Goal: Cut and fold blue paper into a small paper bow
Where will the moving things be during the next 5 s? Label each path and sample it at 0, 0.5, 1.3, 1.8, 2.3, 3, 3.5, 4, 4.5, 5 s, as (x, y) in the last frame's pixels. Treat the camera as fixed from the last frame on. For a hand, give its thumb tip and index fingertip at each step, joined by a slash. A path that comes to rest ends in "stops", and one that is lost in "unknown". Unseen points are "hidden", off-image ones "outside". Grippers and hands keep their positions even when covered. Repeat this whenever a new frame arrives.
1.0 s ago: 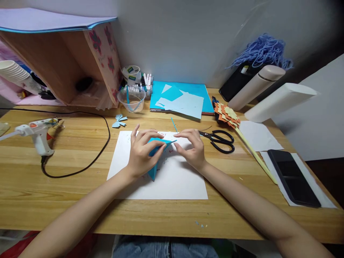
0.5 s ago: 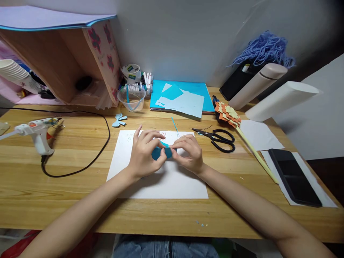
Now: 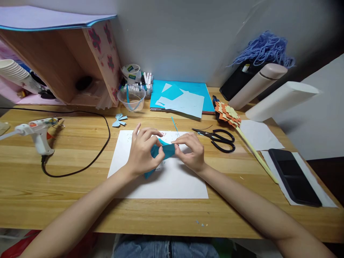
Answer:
folded blue paper: (162, 152) (166, 143) (168, 140) (170, 142) (171, 144) (166, 138) (167, 141) (167, 145) (168, 142) (164, 142)
left hand: (159, 148)/(160, 149) (159, 142)/(163, 143) (164, 145)/(166, 134) (164, 146)/(171, 136) (165, 148)/(172, 138) (163, 146)/(169, 142) (162, 146)/(166, 145) (162, 146)/(164, 148) (160, 145)/(162, 148) (164, 150)/(169, 141)
right hand: (176, 145)/(174, 146) (186, 131)/(181, 130) (175, 141)/(176, 136) (175, 143)/(177, 135) (173, 145)/(179, 137) (170, 147)/(174, 142) (169, 149)/(170, 145) (168, 148)/(170, 146) (170, 146)/(171, 144) (174, 140)/(175, 136)

